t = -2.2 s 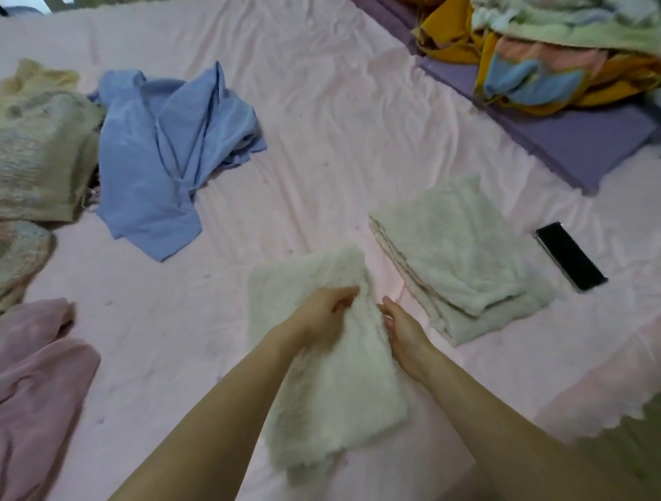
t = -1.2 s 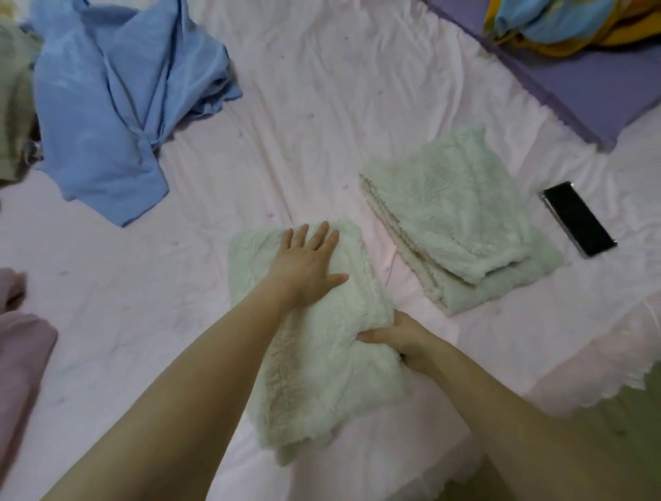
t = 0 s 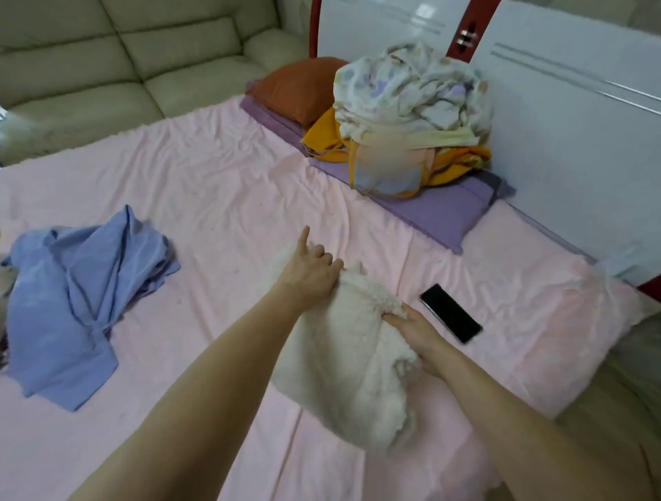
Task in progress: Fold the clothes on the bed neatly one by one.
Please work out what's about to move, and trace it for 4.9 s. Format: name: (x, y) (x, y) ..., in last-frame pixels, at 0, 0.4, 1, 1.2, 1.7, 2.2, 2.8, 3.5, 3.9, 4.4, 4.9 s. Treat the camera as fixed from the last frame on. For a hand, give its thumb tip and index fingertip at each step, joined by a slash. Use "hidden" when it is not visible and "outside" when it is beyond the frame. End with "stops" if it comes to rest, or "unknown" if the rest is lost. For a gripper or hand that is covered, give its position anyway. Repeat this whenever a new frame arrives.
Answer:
cream fluffy garment: (346, 351) (358, 339) (347, 338) (351, 322) (352, 320) (357, 307) stops
left hand: (322, 271)/(314, 275) (354, 286)/(334, 260) (310, 292)/(294, 305) (321, 285)/(295, 286) (351, 318)/(324, 296) (350, 327)/(325, 300) (266, 367)/(255, 358) outside outside outside unknown
right hand: (383, 318)/(376, 307) (391, 321)/(383, 313) (361, 288)/(370, 292) (379, 282)/(384, 286) (358, 302)/(360, 278) (413, 351)/(406, 320) (324, 345)/(325, 332) outside outside outside outside

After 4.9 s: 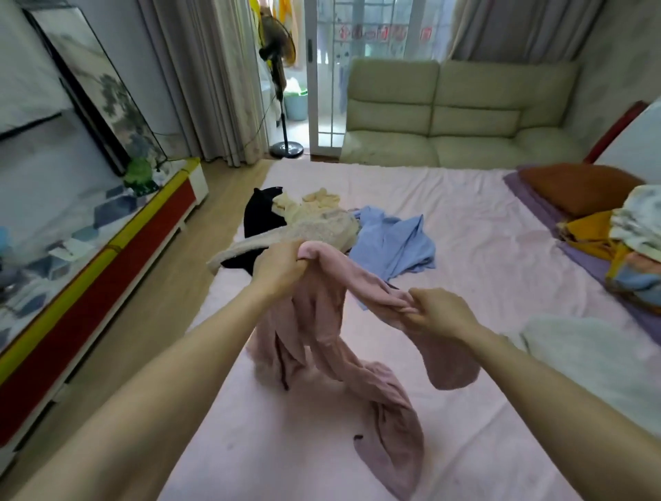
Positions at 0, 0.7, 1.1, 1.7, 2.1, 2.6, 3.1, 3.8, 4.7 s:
pink pants with dark side stripe: (336, 336) (353, 363) (377, 380) (376, 365) (357, 489) outside outside outside outside
left hand: (307, 249)/(313, 251) (365, 221)/(369, 227) (401, 355)/(385, 298) (369, 347)/(344, 320) outside outside outside outside outside
right hand: (400, 310)/(417, 306) (367, 362)/(378, 336) (414, 281)/(403, 283) (396, 281)/(398, 276) outside/(507, 448) outside unknown

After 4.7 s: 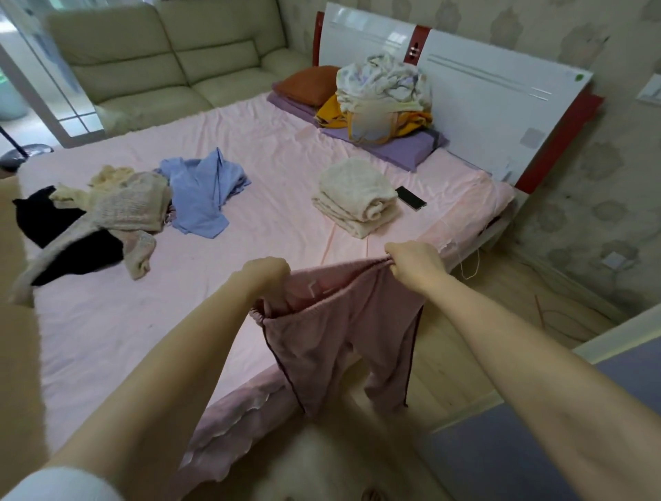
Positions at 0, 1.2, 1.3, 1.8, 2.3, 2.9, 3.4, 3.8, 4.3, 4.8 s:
pink pants with dark side stripe: (346, 331) (357, 320) (360, 321) (366, 318) (345, 334) (340, 327) (337, 317) (333, 319) (337, 362) (335, 364)
left hand: (284, 301)/(278, 290) (353, 306)/(338, 300) (348, 299)/(342, 300) (332, 265)/(332, 266) (334, 260)/(324, 258) (322, 238)/(329, 248) (322, 233)/(315, 230) (305, 228)/(303, 240) (318, 300)/(316, 307) (299, 289)/(307, 298)
right hand: (394, 259)/(393, 254) (369, 233)/(380, 240) (370, 233)/(381, 239) (410, 235)/(421, 251) (380, 268)/(396, 271) (355, 275)/(348, 252) (332, 282)/(352, 279) (354, 291)/(361, 286) (375, 322)/(355, 310) (388, 303)/(373, 290)

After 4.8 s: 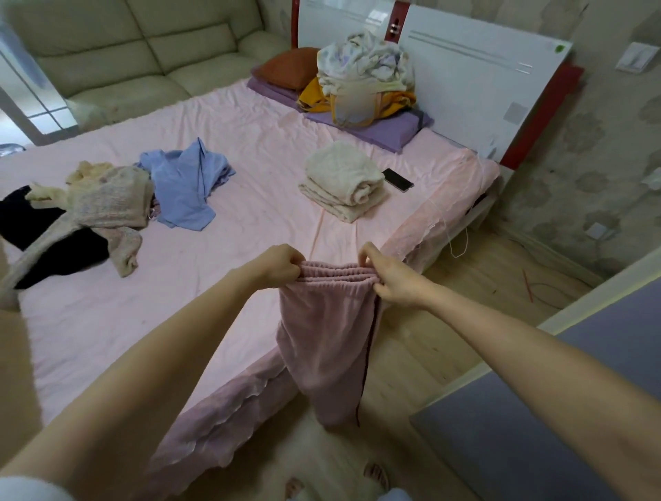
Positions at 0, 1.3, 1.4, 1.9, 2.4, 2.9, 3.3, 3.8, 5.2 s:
pink pants with dark side stripe: (328, 343) (286, 293) (266, 289) (207, 266) (180, 251) (196, 261) (199, 265) (201, 274) (208, 279)
left hand: (288, 271)/(297, 280) (231, 225)/(229, 197) (197, 205)/(192, 191) (115, 166)/(103, 142) (144, 215)/(142, 206) (166, 236)/(160, 232) (149, 235)/(143, 241) (159, 238)/(147, 240) (182, 285)/(172, 275)
right hand: (378, 281)/(362, 268) (296, 189)/(299, 168) (278, 183)/(276, 157) (200, 138)/(186, 112) (188, 199)/(180, 184) (185, 217)/(182, 212) (181, 218)/(190, 218) (178, 221)/(190, 215) (189, 275)/(188, 278)

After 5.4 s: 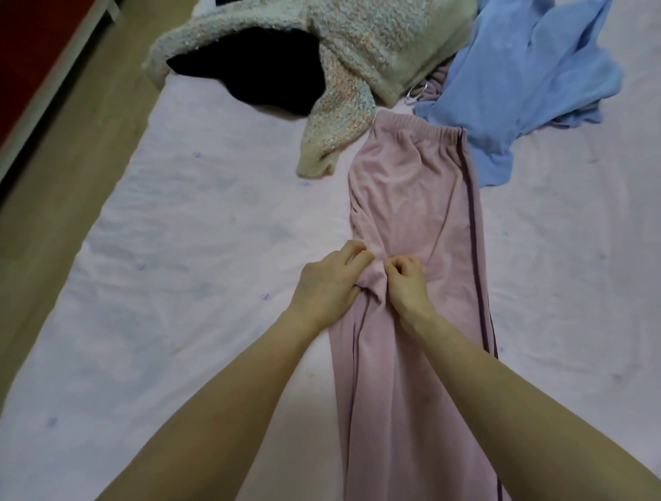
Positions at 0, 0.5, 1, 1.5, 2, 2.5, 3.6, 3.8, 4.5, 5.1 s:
pink pants with dark side stripe: (423, 331) (402, 346) (401, 324) (402, 289) (396, 261) (404, 248) (409, 259) (405, 291) (418, 381) outside
left hand: (355, 283)/(366, 261) (298, 279)/(319, 275) (347, 230)/(331, 232) (359, 197)/(343, 216) (375, 178)/(360, 174) (380, 159)/(359, 169) (384, 165)/(365, 144) (372, 209)/(348, 196) outside outside
right hand: (384, 264)/(377, 274) (362, 287)/(362, 258) (475, 258)/(484, 263) (432, 204)/(440, 185) (379, 128)/(392, 121) (393, 100)/(392, 108) (424, 166)/(420, 143) (444, 213)/(461, 189) outside outside

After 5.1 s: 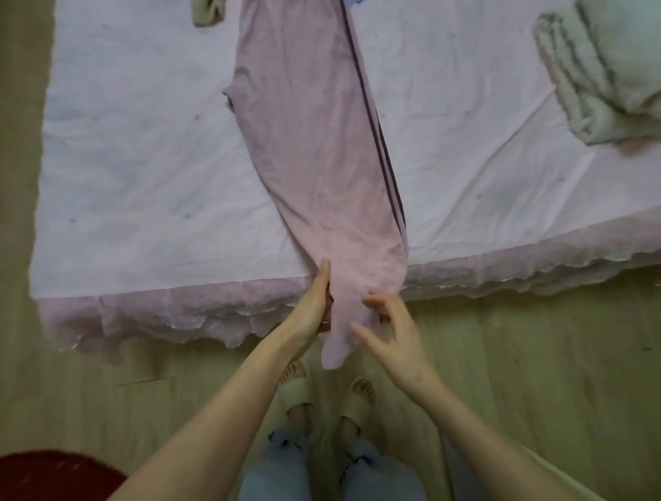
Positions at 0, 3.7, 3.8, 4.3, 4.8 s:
pink pants with dark side stripe: (315, 145) outside (318, 2) (351, 134) (362, 175)
left hand: (331, 258)/(356, 286) (419, 68)/(455, 11) (431, 53)/(465, 6) (338, 335)/(325, 356) (346, 370)/(347, 372)
right hand: (351, 325)/(362, 299) (489, 184)/(496, 153) (490, 184)/(497, 156) (505, 316)/(501, 312) (480, 318)/(472, 312)

